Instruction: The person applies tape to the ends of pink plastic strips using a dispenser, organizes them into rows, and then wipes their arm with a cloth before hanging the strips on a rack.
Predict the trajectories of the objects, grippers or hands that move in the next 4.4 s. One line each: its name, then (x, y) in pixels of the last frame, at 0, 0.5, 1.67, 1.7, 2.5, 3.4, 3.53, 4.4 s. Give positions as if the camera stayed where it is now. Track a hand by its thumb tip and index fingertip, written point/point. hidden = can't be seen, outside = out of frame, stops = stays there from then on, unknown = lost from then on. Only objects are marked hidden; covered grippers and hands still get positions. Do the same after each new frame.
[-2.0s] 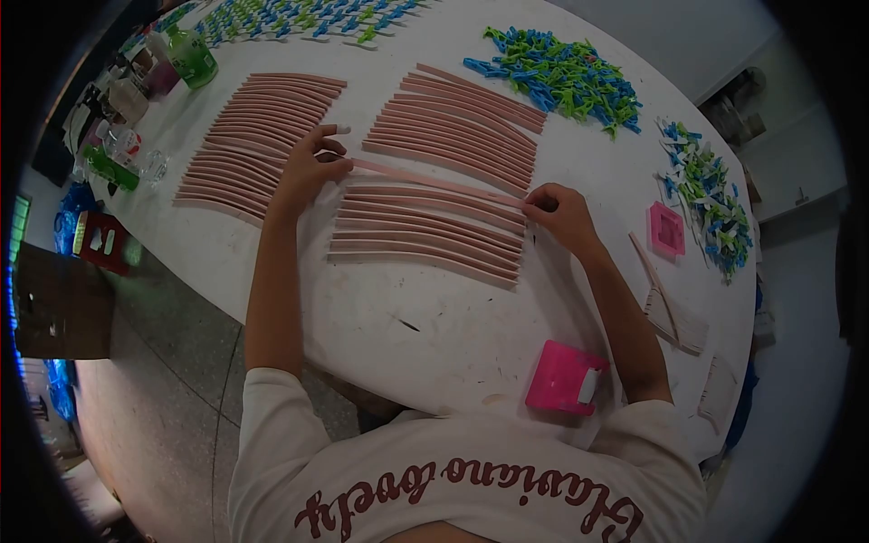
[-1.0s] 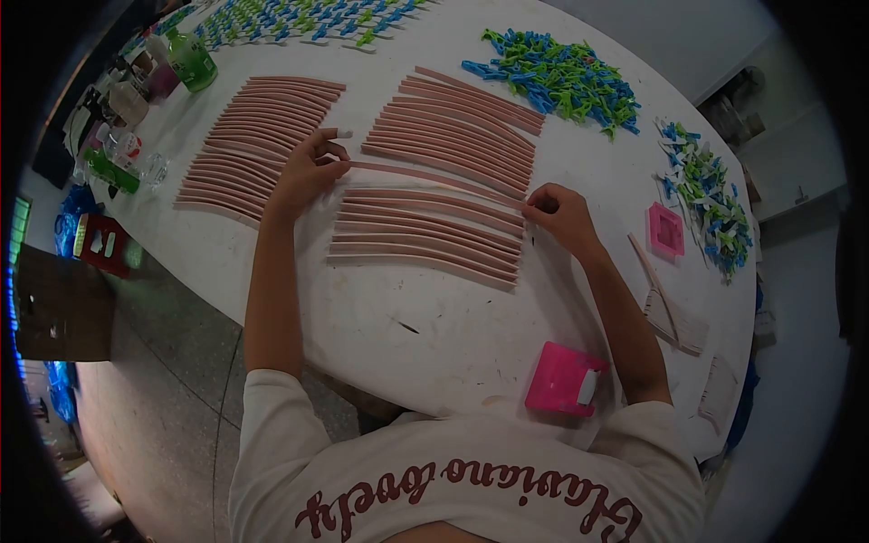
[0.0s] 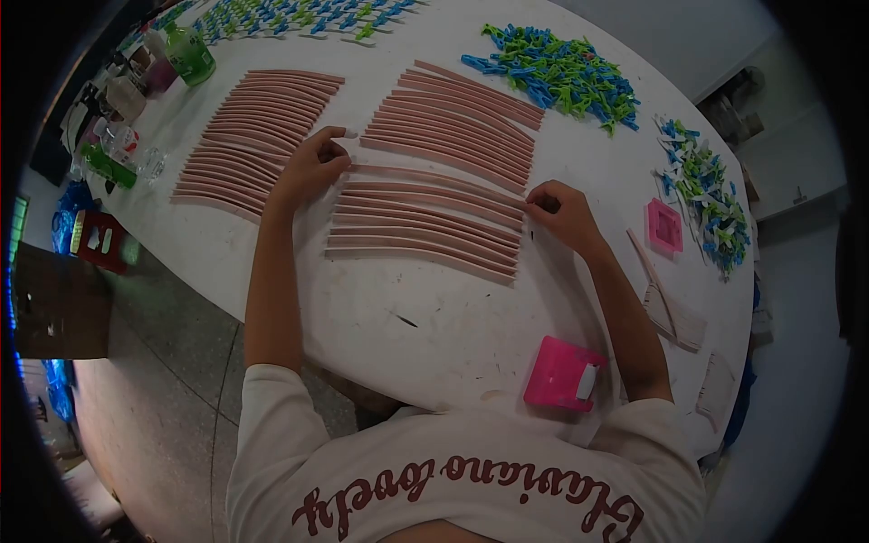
pink plastic strip: (440, 178) (439, 178) (484, 193) (488, 223) (503, 490) (467, 414) (463, 381) (497, 306)
left hand: (350, 162)/(347, 138) (349, 156)/(348, 137) (278, 251)/(247, 173) (271, 280)/(235, 201) (443, 482)/(497, 418) (266, 391)/(265, 348) (260, 353)/(237, 307) (257, 291)/(215, 237)
right hand: (529, 206)/(532, 201) (529, 206)/(532, 203) (647, 246)/(655, 247) (660, 258)/(668, 260) (648, 416)/(657, 506) (642, 407)/(654, 396) (656, 385)/(668, 375) (666, 308)/(669, 292)

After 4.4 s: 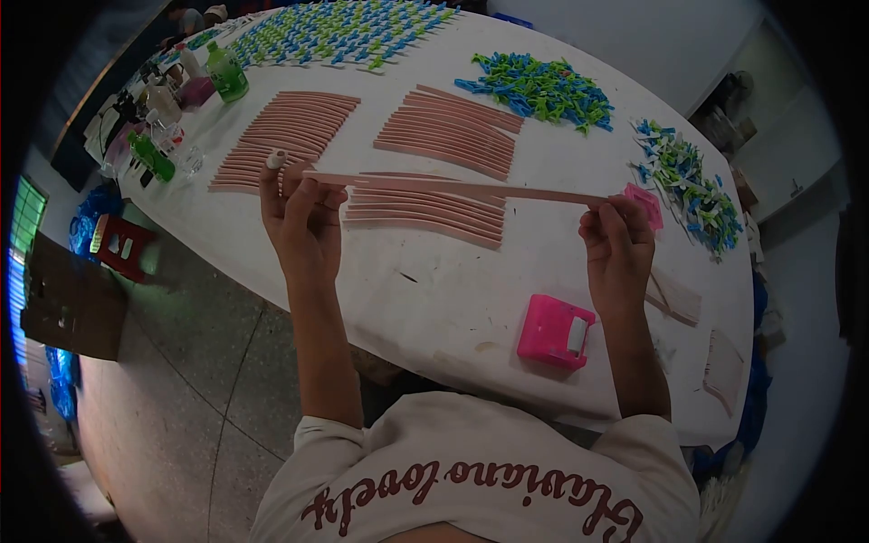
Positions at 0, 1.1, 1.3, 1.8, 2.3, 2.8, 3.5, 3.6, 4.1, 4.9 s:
pink plastic strip: (459, 187) (445, 171) (442, 162) (438, 165) stops
left hand: (303, 181)/(280, 152) (361, 145)/(357, 115) (365, 145)/(359, 118) (366, 152)/(360, 131) stops
right hand: (609, 209)/(609, 197) (532, 180)/(533, 176) (522, 179)/(524, 174) (512, 182)/(513, 177) stops

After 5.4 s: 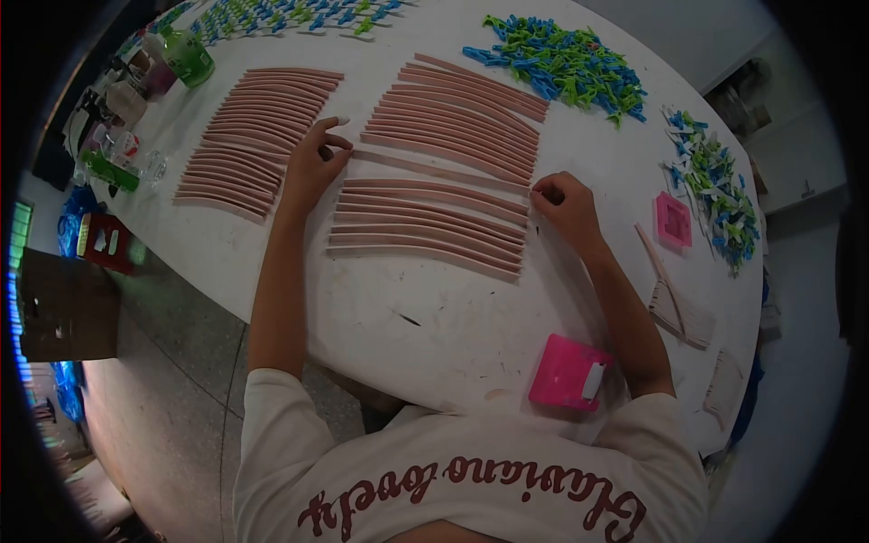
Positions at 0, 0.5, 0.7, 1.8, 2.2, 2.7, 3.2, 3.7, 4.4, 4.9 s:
pink plastic strip: (441, 171) (441, 171) (441, 171) (444, 172) (443, 174) (441, 176) (440, 177) (441, 174) (442, 167) (479, 127)
left hand: (348, 153)/(341, 121) (341, 154)/(332, 124) (337, 153)/(330, 130) (351, 152)/(340, 126) (349, 153)/(341, 127) (349, 154)/(343, 127) (350, 154)/(345, 126) (350, 153)/(343, 125) (351, 151)/(342, 125) (303, 185)/(263, 145)
right hand: (534, 196)/(538, 190) (542, 197)/(544, 190) (548, 198)/(550, 193) (537, 197)/(538, 191) (534, 196)/(535, 190) (533, 196)/(535, 189) (532, 197)/(535, 190) (531, 196)/(534, 190) (532, 195)/(535, 189) (623, 209)/(632, 210)

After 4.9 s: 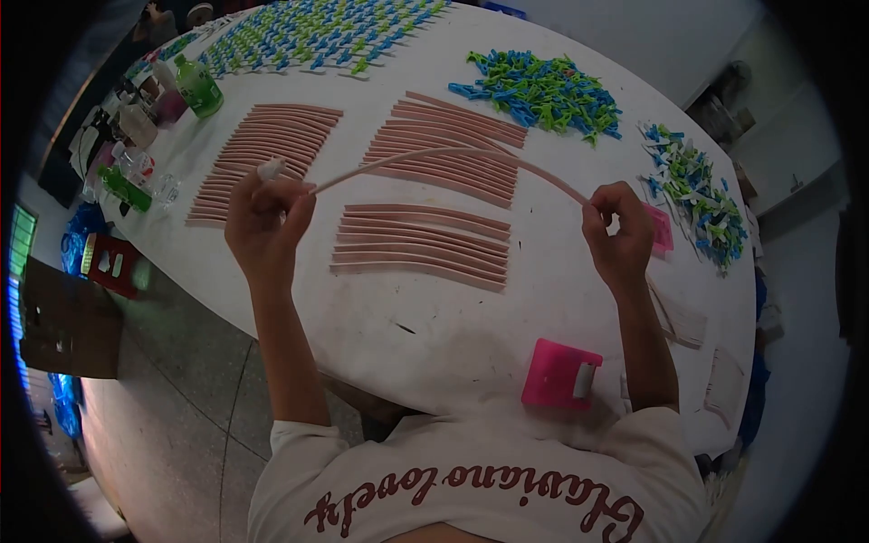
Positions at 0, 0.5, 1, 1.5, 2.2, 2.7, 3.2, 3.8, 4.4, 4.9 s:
pink plastic strip: (455, 149) (556, 159) (576, 222) (556, 306) (514, 485) (521, 463) (521, 466) (603, 377) (480, 347) (391, 285)
left hand: (313, 199)/(282, 165) (441, 381)/(407, 406) (480, 429)/(445, 457) (320, 419)/(248, 383) (493, 417)/(534, 347) (490, 408)/(516, 363) (491, 419)/(511, 384) (343, 393)/(324, 339) (453, 379)/(402, 300) (294, 309)/(291, 303)
right hand: (586, 209)/(593, 208) (599, 353)/(616, 371) (599, 389)/(614, 411) (726, 328)/(723, 316) (556, 391)/(537, 355) (548, 399)/(534, 351) (536, 396)/(528, 359) (723, 280)/(706, 252) (617, 155)/(576, 131) (563, 345)/(567, 326)

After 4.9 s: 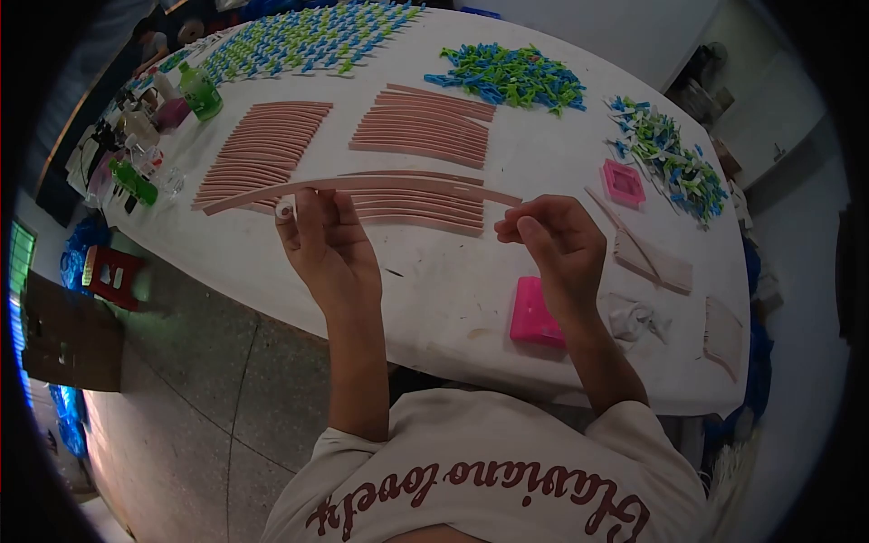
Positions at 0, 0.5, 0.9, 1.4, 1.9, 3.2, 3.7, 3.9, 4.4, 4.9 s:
pink plastic strip: (373, 182) (394, 201) (412, 203) (400, 217) (404, 245) (404, 225) stops
left hand: (297, 200)/(294, 202) (328, 211)/(318, 214) (292, 217)/(277, 218) (286, 233)/(272, 232) (309, 252)/(296, 238) (320, 231)/(309, 215) (315, 231)/(308, 212) (312, 230)/(308, 211) (279, 227)/(264, 217) (592, 386)/(602, 352)
right hand: (520, 221)/(521, 207) (520, 207)/(524, 200) (533, 217)/(542, 207) (522, 221)/(530, 212) (498, 248)/(500, 237) (487, 238)/(487, 226) (487, 239)/(489, 227) (487, 239)/(489, 227) (634, 165)/(629, 167) (789, 427)/(769, 431)

